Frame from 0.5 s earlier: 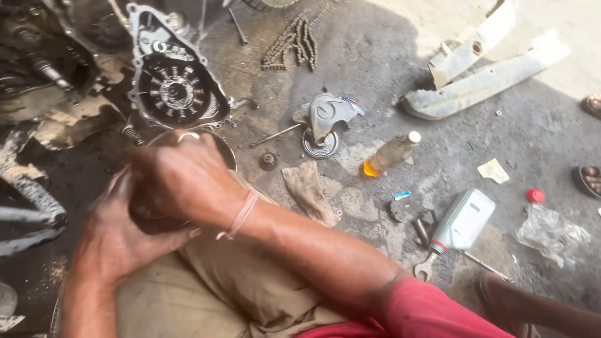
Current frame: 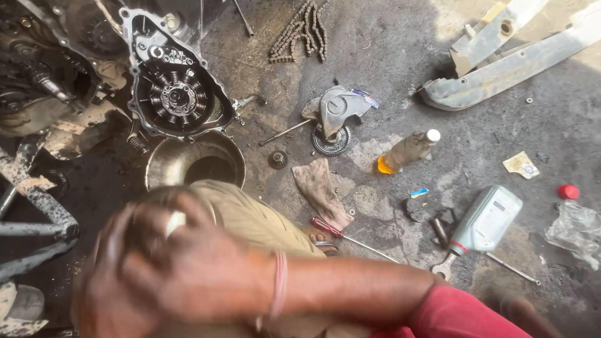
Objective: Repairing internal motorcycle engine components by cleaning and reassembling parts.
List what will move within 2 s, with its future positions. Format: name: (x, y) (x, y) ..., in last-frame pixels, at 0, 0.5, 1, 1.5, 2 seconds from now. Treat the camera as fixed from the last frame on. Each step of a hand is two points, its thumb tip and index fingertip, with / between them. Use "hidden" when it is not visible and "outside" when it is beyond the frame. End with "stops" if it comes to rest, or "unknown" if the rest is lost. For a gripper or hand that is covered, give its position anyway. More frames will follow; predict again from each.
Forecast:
round dark metal flywheel rotor: (161, 225) (157, 253) (174, 253) (171, 247) (177, 242)
dirty pinkish-brown rag: (321, 192) (321, 192) (331, 191) (392, 191) hidden
left hand: (174, 253)/(127, 204) (193, 285)/(108, 231) (212, 300)/(116, 226) (200, 290)/(118, 221) (195, 300)/(133, 208)
right hand: (144, 286)/(137, 253) (160, 265)/(144, 237) (336, 194)/(339, 184) (403, 179)/(394, 180) (335, 181)/(338, 181)

